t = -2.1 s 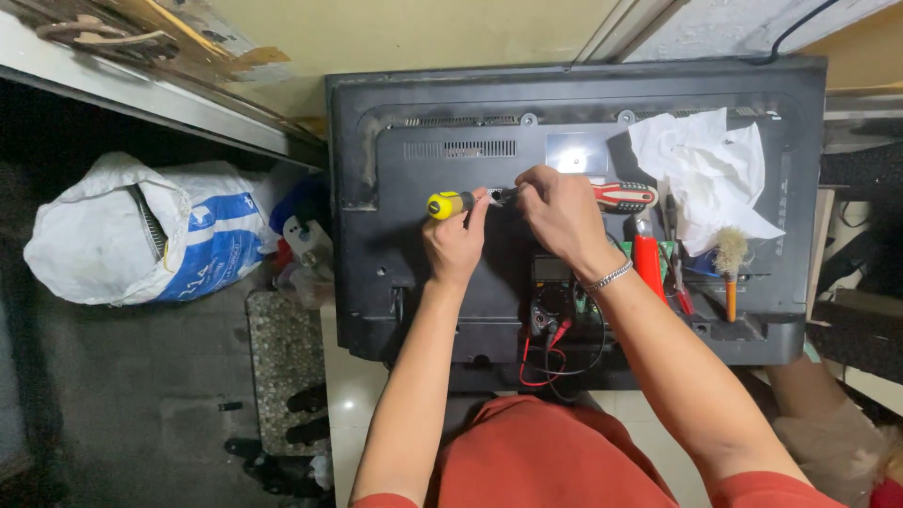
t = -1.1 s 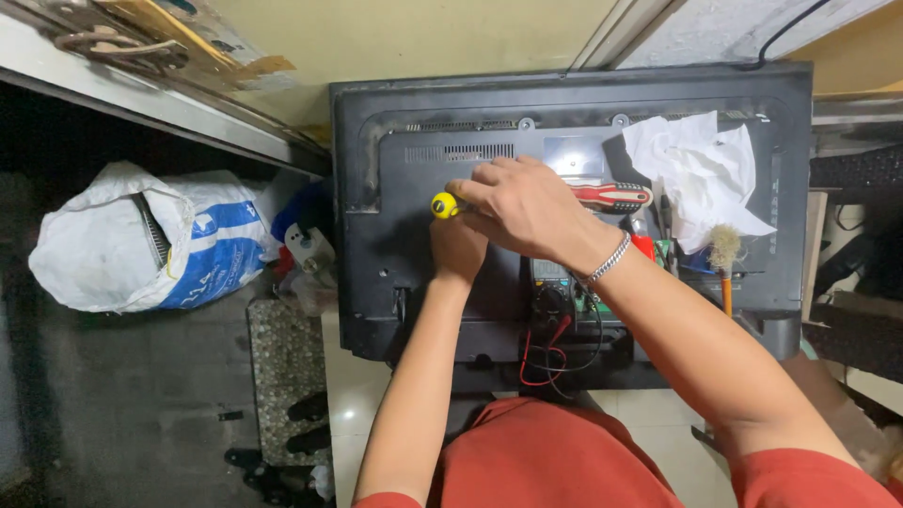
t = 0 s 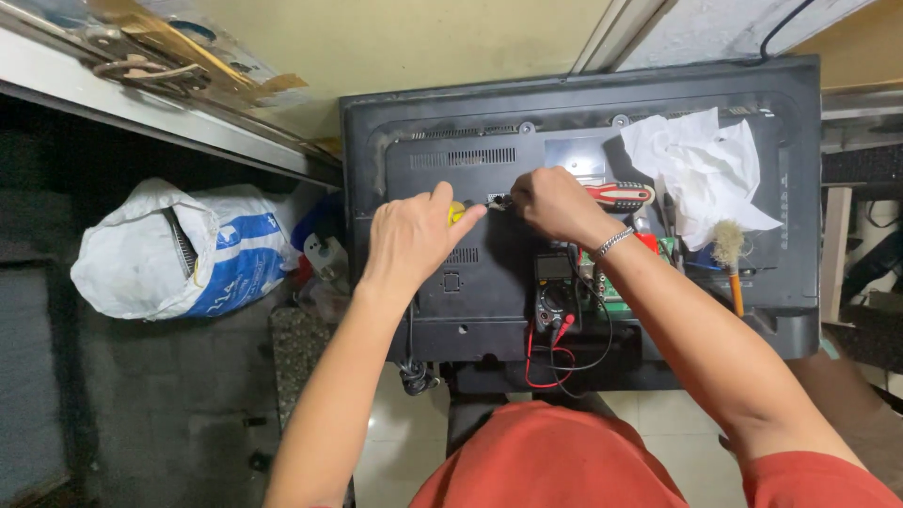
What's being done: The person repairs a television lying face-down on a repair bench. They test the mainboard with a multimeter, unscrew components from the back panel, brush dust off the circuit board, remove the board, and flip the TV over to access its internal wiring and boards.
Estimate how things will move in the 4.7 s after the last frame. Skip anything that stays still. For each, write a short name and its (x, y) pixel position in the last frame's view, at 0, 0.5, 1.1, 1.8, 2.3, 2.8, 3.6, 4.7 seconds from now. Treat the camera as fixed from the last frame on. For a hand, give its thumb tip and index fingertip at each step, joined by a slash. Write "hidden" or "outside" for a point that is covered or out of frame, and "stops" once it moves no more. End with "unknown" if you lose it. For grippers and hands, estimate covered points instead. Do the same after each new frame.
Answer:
yellow and black screwdriver: (459, 212) (459, 202) (450, 191) (447, 186) (450, 191) (447, 184) (444, 181) (420, 210)
left hand: (479, 213)/(439, 211) (469, 205)/(443, 197) (452, 193)/(432, 176) (446, 193)/(429, 169) (444, 166)/(414, 188) (442, 185)/(432, 166) (444, 188)/(431, 167) (413, 222)/(397, 201)
right hand: (520, 199)/(520, 200) (519, 204)/(515, 200) (520, 200)/(513, 196) (523, 197)/(514, 193) (524, 203)/(515, 197) (523, 214)/(514, 206) (525, 228)/(511, 199) (529, 223)/(520, 204)

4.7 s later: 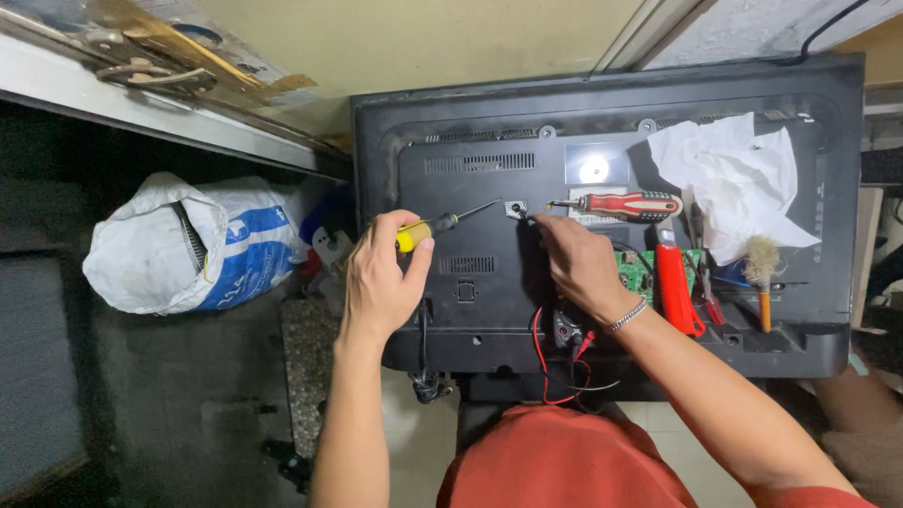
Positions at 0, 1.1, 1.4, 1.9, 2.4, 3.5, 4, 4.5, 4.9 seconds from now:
yellow and black screwdriver: (435, 227) (438, 232) (494, 238) (494, 196) (468, 194) (454, 298) (261, 279) (339, 336) (425, 357)
black multimeter with leads: (569, 327) (569, 327) (569, 327) (591, 270) (607, 309) (454, 451) (167, 499) outside (446, 464)
red utility knife: (674, 282) (674, 282) (674, 282) (674, 282) (674, 282) (674, 282) (674, 282) (674, 282) (596, 337)
left hand: (427, 240)/(410, 218) (428, 272)/(412, 258) (493, 271)/(482, 250) (556, 257)/(481, 207) (521, 236)/(459, 201) (474, 317)/(439, 281) (283, 284)/(229, 289) (387, 351)/(346, 310) (409, 355)/(403, 329)
right hand: (546, 236)/(537, 217) (577, 243)/(578, 201) (648, 279)/(666, 247) (694, 252)/(710, 236) (647, 294)/(692, 261) (545, 226)/(541, 223) (457, 377)/(425, 345) (430, 343)/(411, 312) (465, 355)/(458, 341)

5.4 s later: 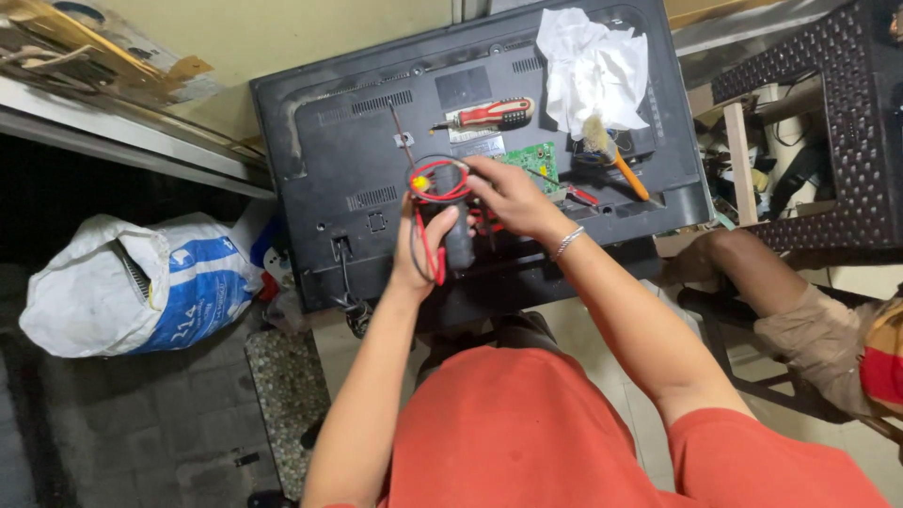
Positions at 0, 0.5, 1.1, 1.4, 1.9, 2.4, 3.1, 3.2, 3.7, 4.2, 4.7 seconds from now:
yellow and black screwdriver: (418, 181) (403, 155) (349, 143) (299, 186) (340, 292) (428, 269) (376, 360) (373, 365) (451, 318) (432, 331) (420, 333)
black multimeter with leads: (449, 219) (452, 185) (410, 169) (373, 223) (392, 339) (481, 308) (441, 351) (432, 352) (475, 317) (451, 318) (430, 317)
red utility knife: (483, 223) (491, 228) (512, 198) (511, 280) (536, 275) (515, 289) (496, 316) (515, 306) (526, 313) (528, 330) (522, 325)
left hand: (456, 215)/(448, 186) (426, 170)/(462, 160) (378, 162)/(416, 126) (337, 230)/(380, 161) (368, 354)/(426, 280) (464, 314)/(499, 280) (407, 353)/(420, 312) (405, 352)/(404, 323) (468, 318)/(471, 317) (445, 331)/(456, 330) (437, 326)/(450, 331)
right hand: (466, 184)/(454, 164) (482, 198)/(483, 141) (519, 212)/(520, 185) (533, 281)/(518, 259) (553, 283)/(541, 262) (508, 312)/(494, 284) (510, 346)/(488, 332) (525, 337)/(515, 321) (549, 327)/(535, 294) (556, 334)/(537, 311) (540, 334)/(536, 306)

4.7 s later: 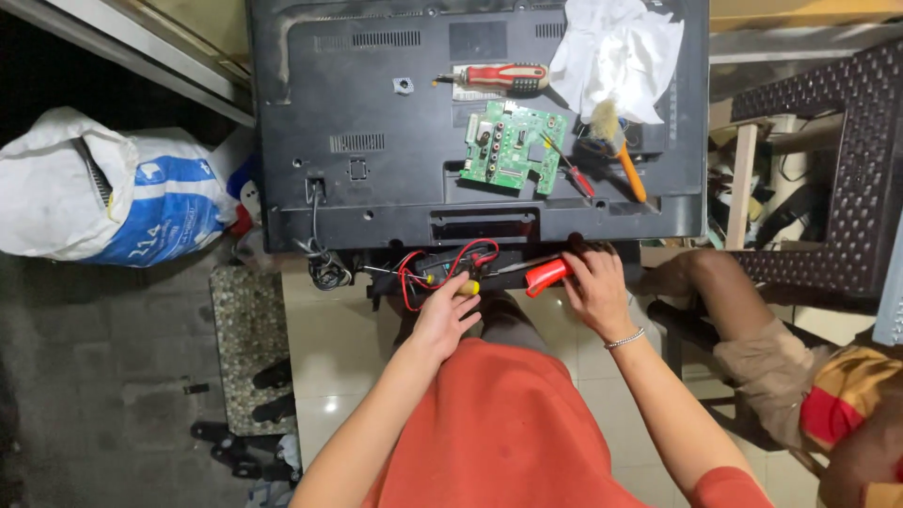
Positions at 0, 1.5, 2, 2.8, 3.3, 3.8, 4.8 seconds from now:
yellow and black screwdriver: (444, 282) (466, 301) (509, 300) (517, 280) (513, 271) stops
black multimeter with leads: (454, 267) (486, 279) (487, 254) (496, 244) (502, 262) stops
red utility knife: (547, 274) (580, 263) (568, 236) (555, 251) (564, 256) stops
crumpled white tissue: (615, 56) (615, 56) (615, 56) (615, 56) (615, 56) (615, 56) (496, 124)
orange-handled brush: (619, 145) (619, 145) (619, 145) (619, 145) (619, 145) (591, 109) (571, 146)
blue and yellow solder spool: (598, 150) (598, 150) (598, 150) (598, 150) (598, 150) (598, 150) (547, 148)
left hand: (461, 276)/(473, 282) (472, 279)/(472, 269) (481, 274)/(490, 257) (499, 277)/(504, 259) (504, 291)/(505, 280) (508, 210)/(488, 179) (530, 128)/(540, 124)
right hand: (568, 281)/(567, 252) (589, 268)/(581, 251) (588, 257)/(591, 247) (577, 278)/(575, 266) (587, 271)/(586, 265) (585, 157)/(604, 113) (554, 165)/(553, 149)

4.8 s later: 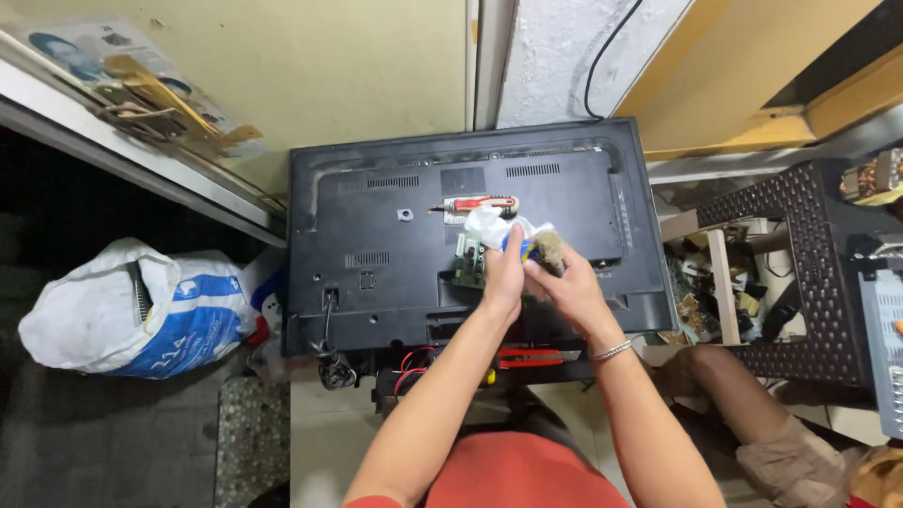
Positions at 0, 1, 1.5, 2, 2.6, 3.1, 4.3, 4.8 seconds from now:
crumpled white tissue: (497, 227) (377, 310) (324, 363) (306, 418) (316, 412) (318, 380) (461, 401) hidden
orange-handled brush: (550, 251) (655, 352) (700, 342) (592, 296) (572, 289) (565, 313) (491, 329) (415, 355)
green circuit board: (473, 261) (473, 261) (473, 261) (473, 261) (473, 261) (473, 261) (449, 353) (459, 318)
blue and yellow solder spool: (528, 250) (622, 337) (615, 384) stops
left hand: (514, 230)/(526, 229) (354, 294)/(373, 287) (286, 346)/(313, 353) (285, 415)/(292, 395) (287, 406)/(298, 395) (262, 385)/(293, 360) (416, 342)/(431, 329) (423, 327)/(427, 329)
right hand: (527, 263)/(530, 250) (632, 336)/(633, 334) (685, 337)/(702, 324) (587, 296)/(591, 278) (583, 297)/(597, 291) (564, 304)/(581, 293) (507, 334)/(501, 316) (455, 361)/(429, 319)

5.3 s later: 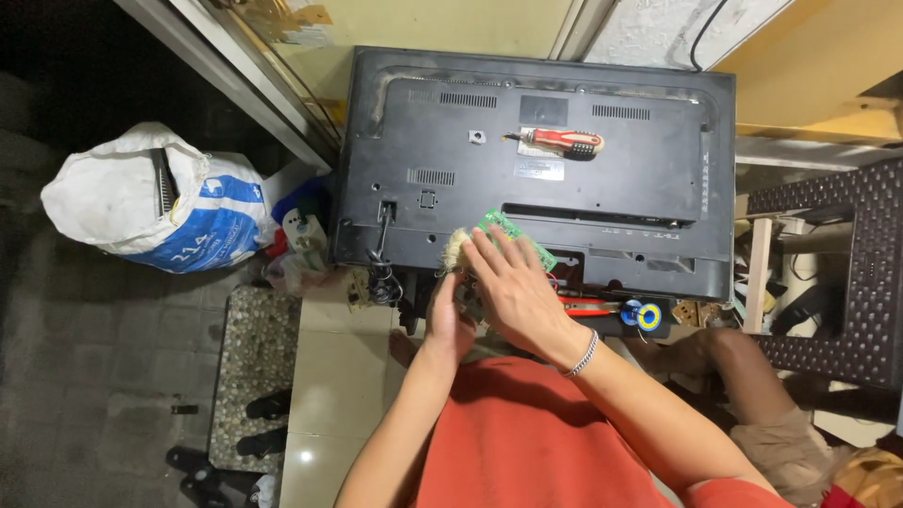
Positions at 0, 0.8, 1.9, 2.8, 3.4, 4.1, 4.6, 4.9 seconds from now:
orange-handled brush: (460, 254) (444, 296) (459, 306) (321, 401) (366, 363) (356, 369) stops
green circuit board: (511, 247) (448, 296) (475, 296) (355, 394) (381, 367) (366, 374) stops
red and white screwdriver: (560, 140) (553, 126) (559, 357) hidden hidden (385, 370) (382, 376) (411, 389)
small red screwdriver: hidden (452, 317) (473, 323) hidden hidden hidden hidden (374, 370)
left hand: (451, 271)/(470, 255) (410, 300)/(422, 289) (429, 299)/(449, 290) (347, 402)/(350, 392) (375, 365)/(379, 361) (384, 377)/(393, 376) (378, 381)/(389, 380) (407, 396)/(392, 395)
right hand: (485, 287)/(470, 239) (546, 134)/(536, 120) (569, 299)/(553, 309) (335, 413)/(328, 391) (375, 368)/(369, 357) (374, 350)/(382, 364) (378, 352)/(376, 365) (378, 306)/(378, 318)

